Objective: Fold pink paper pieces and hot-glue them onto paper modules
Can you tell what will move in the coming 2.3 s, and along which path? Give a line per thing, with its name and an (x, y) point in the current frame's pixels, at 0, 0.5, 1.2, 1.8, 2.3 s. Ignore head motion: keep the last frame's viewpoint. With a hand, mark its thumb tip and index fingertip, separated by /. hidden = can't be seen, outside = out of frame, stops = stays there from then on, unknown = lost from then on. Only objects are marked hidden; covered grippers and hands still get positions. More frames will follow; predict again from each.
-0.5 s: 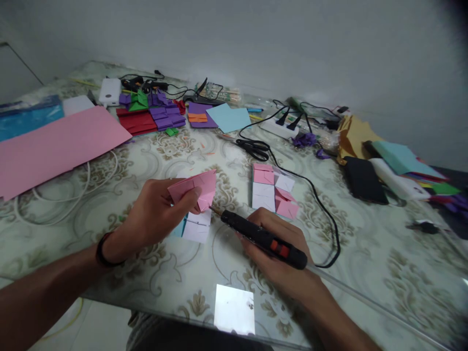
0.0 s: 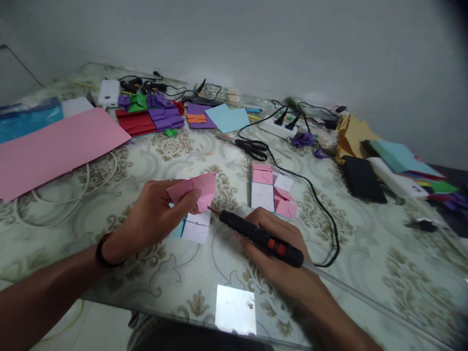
folded pink paper piece: (197, 190) (197, 190) (196, 189) (204, 200) (220, 223)
black hot glue gun: (260, 238) (258, 237) (256, 221) (242, 210) (242, 207)
left hand: (197, 192)/(195, 211) (197, 192)/(194, 213) (199, 189)/(198, 214) (208, 200)/(206, 225) (220, 224)/(216, 246)
right hand: (243, 235)/(250, 244) (242, 234)/(248, 243) (243, 222)/(249, 228) (246, 217)/(241, 204) (227, 238)/(236, 241)

